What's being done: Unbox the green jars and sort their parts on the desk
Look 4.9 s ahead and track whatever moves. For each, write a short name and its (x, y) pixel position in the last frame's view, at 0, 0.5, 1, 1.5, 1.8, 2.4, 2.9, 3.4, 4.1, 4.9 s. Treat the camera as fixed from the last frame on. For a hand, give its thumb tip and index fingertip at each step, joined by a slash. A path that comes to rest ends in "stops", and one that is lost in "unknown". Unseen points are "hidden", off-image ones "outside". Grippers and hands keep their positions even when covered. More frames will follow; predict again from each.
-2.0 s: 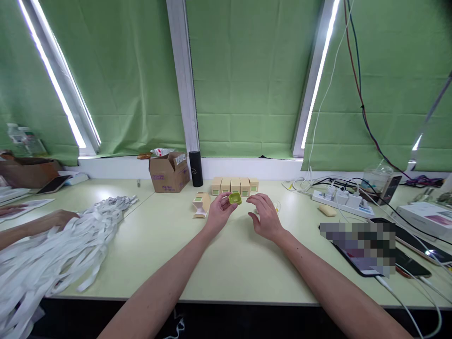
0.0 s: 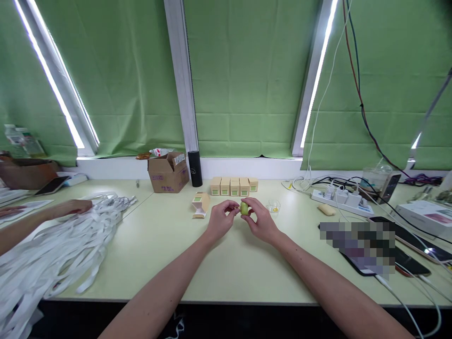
left hand: (239, 209)/(240, 208) (239, 210)/(239, 211) (240, 210)/(238, 212) (244, 214)/(243, 199) (241, 213)/(242, 201) (242, 214)/(244, 204) (242, 214)/(246, 205) (243, 213)/(246, 204) stops
right hand: (245, 214)/(240, 201) (244, 215)/(238, 202) (243, 216)/(238, 203) (246, 213)/(245, 194) (247, 212)/(243, 199) (249, 210)/(240, 209) (250, 209)/(244, 211) stops

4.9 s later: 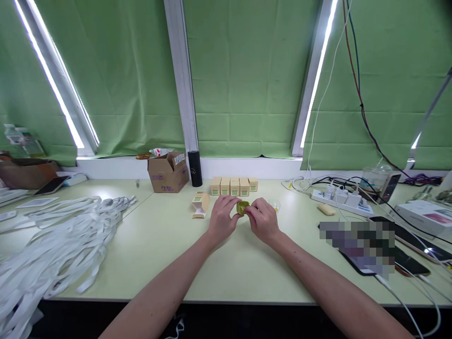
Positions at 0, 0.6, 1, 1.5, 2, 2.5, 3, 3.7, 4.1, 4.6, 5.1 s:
green jar lid: (242, 207) (230, 199) (226, 196) (222, 195) (221, 194) (223, 204) stops
left hand: (240, 211)/(243, 201) (230, 204)/(230, 194) (224, 193)/(226, 199) (219, 194)/(224, 198) (219, 193)/(222, 199) (223, 209)/(223, 215) (227, 212)/(223, 218) (220, 204)/(223, 205) (221, 205)/(223, 208) (222, 205)/(224, 210) (225, 203)/(226, 204)
right hand: (248, 209)/(245, 213) (258, 200)/(254, 202) (250, 207)/(246, 210) (241, 212)/(240, 213) (241, 234)/(237, 236) (240, 234)/(237, 234) (240, 233)/(236, 234) (245, 215)/(241, 217) (258, 188)/(256, 183) (257, 190)/(253, 181) (257, 183)/(256, 173)

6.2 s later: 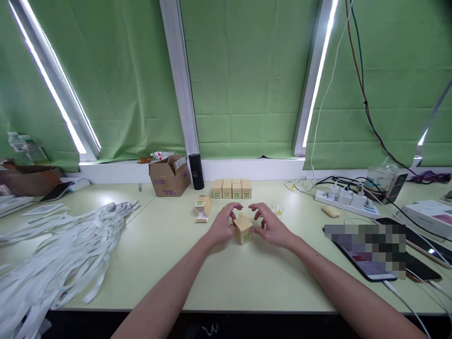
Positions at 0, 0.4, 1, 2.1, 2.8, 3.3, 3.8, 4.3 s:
small beige carton with green label: (243, 229) (244, 228) (247, 214) (251, 217) (250, 219) (250, 217) stops
left hand: (232, 228)/(242, 210) (235, 234)/(242, 210) (244, 221)/(245, 208) (246, 222)/(251, 216) (249, 223)/(250, 215) (249, 224)/(248, 212) (249, 224)/(250, 214) (247, 222)/(249, 202)
right hand: (254, 227)/(249, 210) (257, 219)/(252, 212) (262, 211)/(259, 204) (255, 225)/(252, 204) (257, 224)/(255, 203) (267, 215)/(263, 200) (274, 209)/(263, 200) (265, 214)/(256, 208)

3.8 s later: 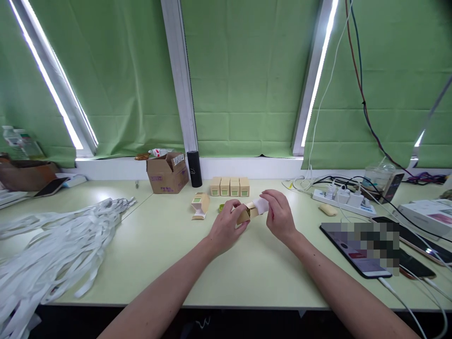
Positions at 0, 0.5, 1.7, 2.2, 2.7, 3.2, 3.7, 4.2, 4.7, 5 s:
small beige carton with green label: (246, 213) (244, 212) (245, 211) (236, 201) (231, 196) (231, 196) (239, 201) (242, 202) (240, 194) (241, 197)
clear jar with green lid: hidden (248, 210) (254, 211) (259, 205) (243, 231) stops
left hand: (246, 221)/(248, 210) (244, 219)/(246, 198) (241, 217)/(252, 203) (235, 209)/(238, 192) (228, 197)/(223, 187) (227, 198)/(229, 193) (231, 200)/(233, 194) (233, 201)/(235, 193) (239, 209)/(234, 190) (239, 210)/(237, 191)
right hand: (271, 205)/(260, 196) (262, 211)/(253, 204) (254, 207)/(255, 212) (266, 198)/(267, 202) (246, 222)/(247, 224) (245, 226)/(244, 225) (247, 214)/(243, 208) (248, 207)/(244, 205) (244, 198)/(241, 200) (244, 201)/(241, 200)

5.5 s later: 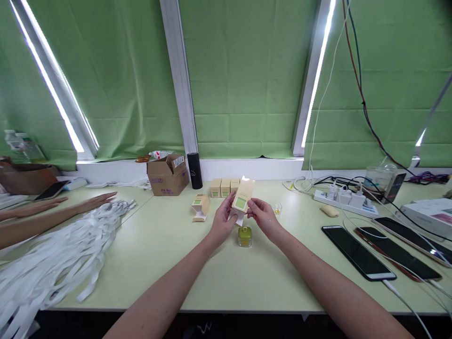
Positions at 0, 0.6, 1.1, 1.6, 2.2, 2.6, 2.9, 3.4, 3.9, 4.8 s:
small beige carton with green label: (243, 198) (244, 197) (245, 199) (250, 201) (245, 200) (236, 201) (243, 209) (232, 188) (181, 184) (192, 208)
left hand: (241, 215)/(237, 192) (238, 209)/(238, 197) (242, 211)/(238, 195) (234, 203)/(236, 199) (239, 207)/(238, 202) (226, 203)/(227, 203) (227, 207)/(234, 211) (225, 195)/(222, 193) (180, 187)/(177, 189) (193, 203)/(188, 211)
right hand: (248, 200)/(244, 202) (250, 199)/(249, 201) (251, 199)/(244, 203) (253, 199)/(252, 198) (246, 202)/(244, 200) (251, 205)/(249, 200) (252, 220)/(252, 217) stops

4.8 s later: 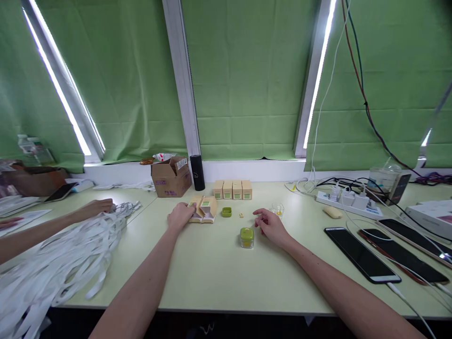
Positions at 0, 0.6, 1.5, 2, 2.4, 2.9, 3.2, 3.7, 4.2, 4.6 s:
clear jar with green lid: (247, 237) (247, 237) (246, 206) (246, 210) (247, 210) (249, 215) (250, 214) (258, 207) (250, 216) (250, 217)
left hand: (196, 204)/(191, 212) (202, 195)/(201, 191) (252, 208)/(248, 207) (240, 200)/(251, 209) (248, 210)/(248, 206) (251, 224)/(249, 208) (254, 223)/(249, 207) (242, 206)/(244, 204) (247, 212)/(249, 212) (246, 213)/(248, 216)
right hand: (256, 220)/(253, 216) (263, 208)/(261, 212) (261, 213)/(259, 210) (255, 220)/(254, 210) (253, 219)/(253, 209) (252, 222)/(254, 211) (252, 222)/(253, 208) (264, 207)/(256, 209) (251, 224)/(252, 210) (248, 225)/(249, 212)

